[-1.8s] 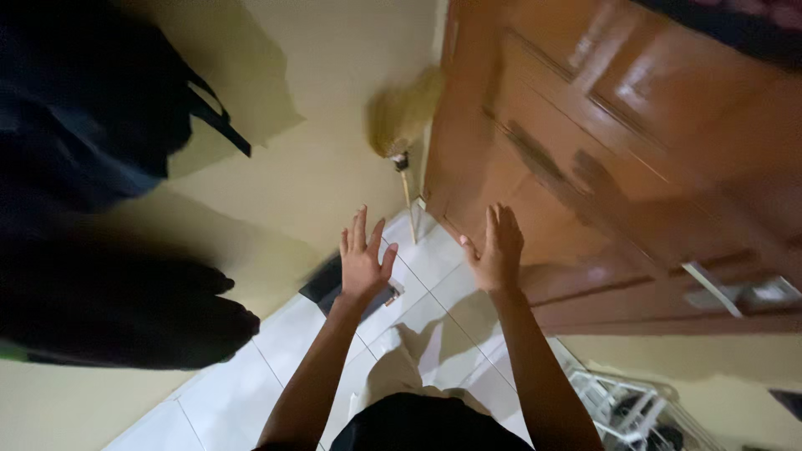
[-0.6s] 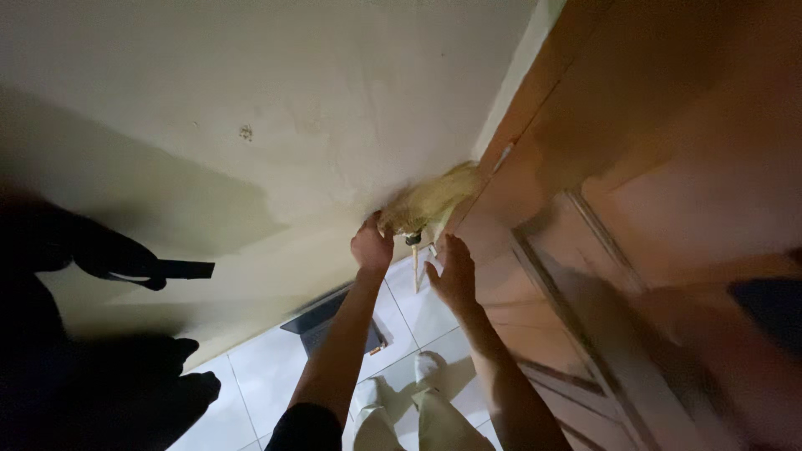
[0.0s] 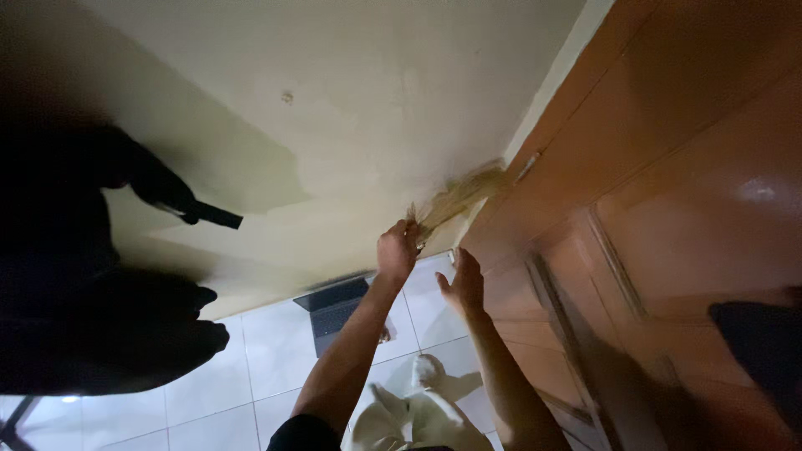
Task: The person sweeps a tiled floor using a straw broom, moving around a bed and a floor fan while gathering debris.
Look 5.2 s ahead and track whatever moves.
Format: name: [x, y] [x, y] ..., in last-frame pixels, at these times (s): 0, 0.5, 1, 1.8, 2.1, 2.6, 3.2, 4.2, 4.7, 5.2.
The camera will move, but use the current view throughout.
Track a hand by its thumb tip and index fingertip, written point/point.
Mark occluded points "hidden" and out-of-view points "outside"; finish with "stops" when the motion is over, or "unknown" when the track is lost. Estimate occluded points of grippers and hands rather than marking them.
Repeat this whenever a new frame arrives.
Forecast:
straw broom with bamboo handle: [422, 238] hidden hidden outside outside outside outside outside outside outside
left hand: [414, 226]/[411, 229] [566, 370]/[564, 360] outside outside outside/[205, 432] [83, 380]/[69, 352] outside outside outside outside
right hand: [438, 276]/[459, 248] [482, 376]/[526, 361] outside [327, 398]/[330, 392] [215, 380]/[211, 362] outside outside outside outside outside

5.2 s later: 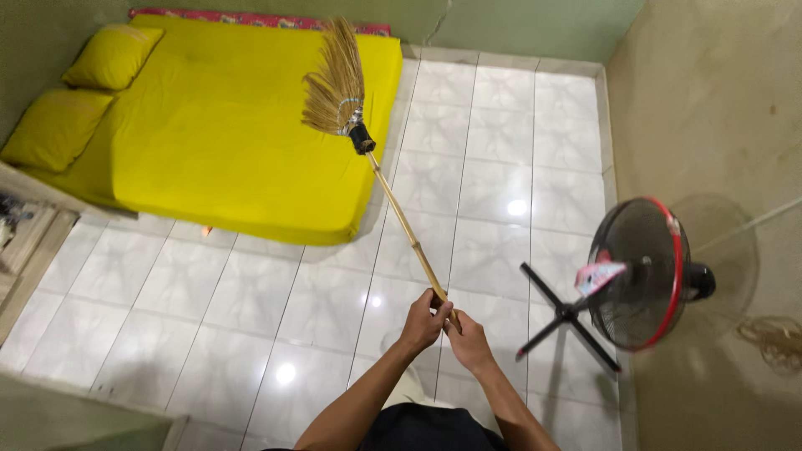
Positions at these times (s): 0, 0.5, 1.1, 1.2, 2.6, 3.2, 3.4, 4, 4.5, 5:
straw broom with bamboo handle: [373, 163] [382, 76] [376, 31] [371, 16] outside outside outside outside outside outside
left hand: [451, 303]/[445, 300] [434, 188]/[432, 186] [406, 108]/[404, 114] [397, 93]/[392, 92] outside outside outside outside outside outside
right hand: [446, 322]/[445, 316] [439, 233]/[439, 221] [407, 124]/[405, 124] [397, 99]/[393, 106] outside outside outside outside [426, 3]/[422, 2] outside

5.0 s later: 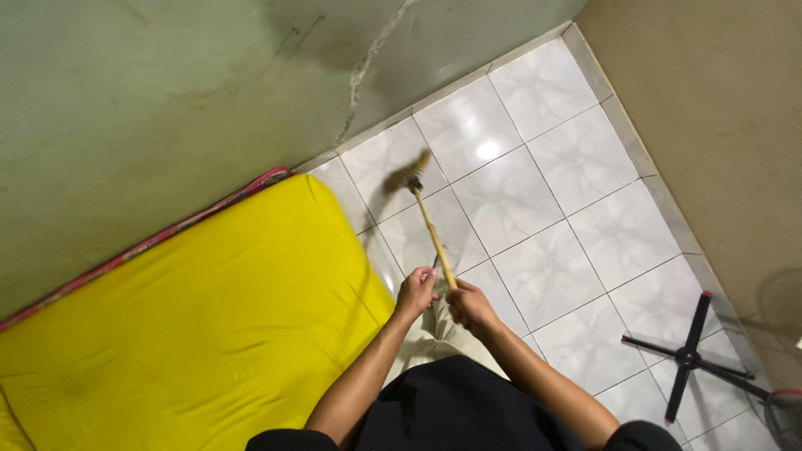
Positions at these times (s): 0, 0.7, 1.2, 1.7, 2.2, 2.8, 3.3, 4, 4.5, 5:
straw broom with bamboo handle: [420, 202] [516, 196] [516, 125] [461, 97] [533, 128] [432, 116] [523, 118] [439, 131] [566, 155] [504, 105]
left hand: [434, 274]/[432, 274] [508, 265]/[510, 275] [492, 212]/[499, 216] [451, 158]/[455, 163] [489, 198]/[492, 203] [435, 168]/[440, 175] [474, 184]/[477, 192] [438, 171]/[440, 181] [502, 198]/[498, 211] [480, 165]/[475, 178]
right hand: [453, 292]/[445, 282] [505, 271]/[497, 264] [498, 211]/[490, 204] [449, 163]/[442, 156] [489, 195]/[490, 188] [432, 164]/[426, 166] [475, 183]/[478, 180] [433, 181]/[432, 185] [502, 217]/[511, 211] [476, 170]/[471, 165]

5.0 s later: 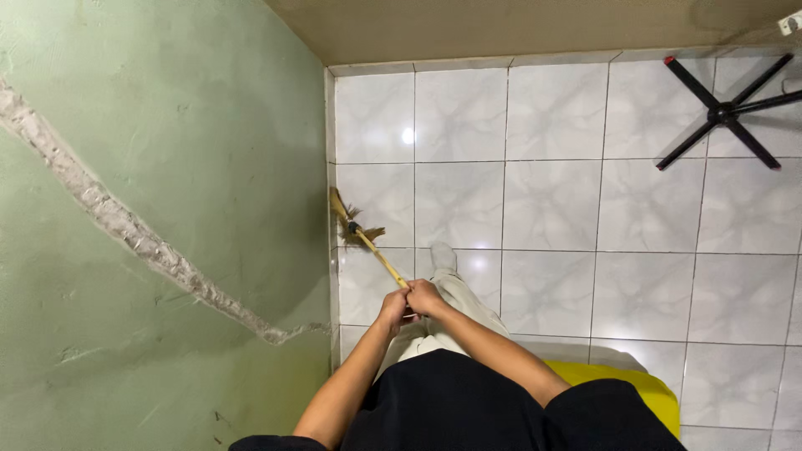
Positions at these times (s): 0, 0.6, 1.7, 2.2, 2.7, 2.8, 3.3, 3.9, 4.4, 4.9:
straw broom with bamboo handle: [361, 236] [490, 181] [379, 153] [274, 129] [396, 139] [392, 136] [271, 124] [347, 129] [262, 101] [352, 110]
left hand: [406, 285]/[416, 292] [465, 260]/[467, 265] [349, 221]/[361, 225] [309, 200]/[320, 206] [326, 195]/[334, 198] [327, 193]/[334, 197] [295, 187]/[306, 198] [282, 183]/[290, 192] [269, 172]/[280, 182] [305, 168]/[310, 182]
right hand: [409, 293]/[402, 291] [495, 278]/[495, 260] [374, 243]/[382, 227] [307, 204]/[301, 199] [389, 209]/[388, 205] [383, 220]/[391, 207] [300, 190]/[299, 188] [335, 226]/[341, 213] [260, 168]/[267, 170] [301, 170]/[300, 171]

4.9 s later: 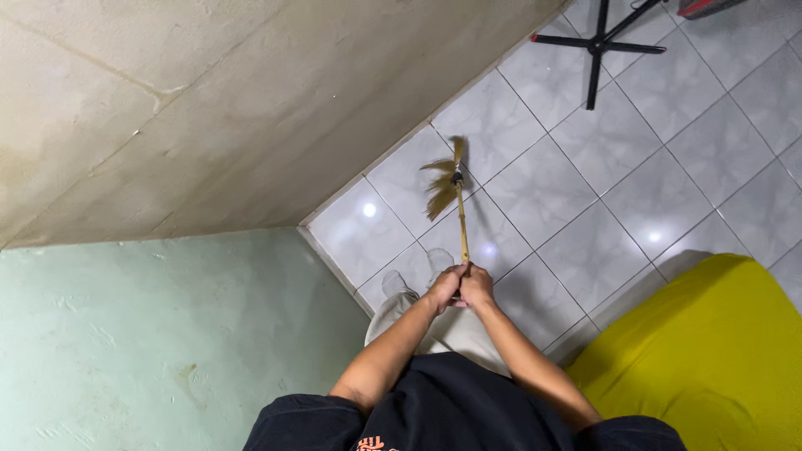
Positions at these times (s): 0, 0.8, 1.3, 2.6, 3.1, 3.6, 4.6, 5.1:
straw broom with bamboo handle: [459, 189] [445, 224] [609, 152] [649, 94] [528, 141] [643, 79] [531, 70] [592, 0]
left hand: [464, 263]/[470, 270] [464, 269]/[472, 279] [565, 238]/[572, 238] [617, 194]/[624, 196] [545, 189]/[550, 200] [600, 173]/[609, 172] [536, 109]/[541, 118] [572, 91]/[574, 107]
right hand: [461, 268]/[456, 269] [455, 282]/[447, 283] [564, 239]/[569, 224] [625, 197]/[626, 183] [535, 201]/[527, 200] [606, 169]/[606, 156] [532, 120]/[531, 123] [587, 93]/[584, 80]

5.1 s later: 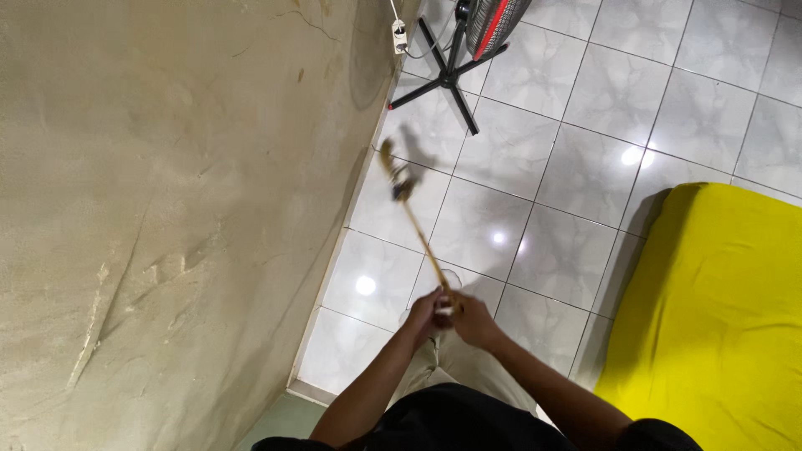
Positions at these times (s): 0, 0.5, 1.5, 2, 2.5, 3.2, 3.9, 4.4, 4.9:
straw broom with bamboo handle: [406, 205] [416, 252] [528, 218] [665, 315] outside [675, 287] outside [657, 270] outside
left hand: [439, 287]/[451, 294] [432, 303]/[447, 307] [505, 286]/[511, 307] [549, 397]/[526, 405] outside [607, 357]/[594, 356] outside [604, 339]/[578, 338] outside
right hand: [450, 308]/[442, 287] [441, 290]/[445, 289] [499, 292]/[502, 288] [551, 404]/[564, 396] outside/[598, 450] [593, 348]/[585, 344] outside [581, 335]/[579, 321] outside

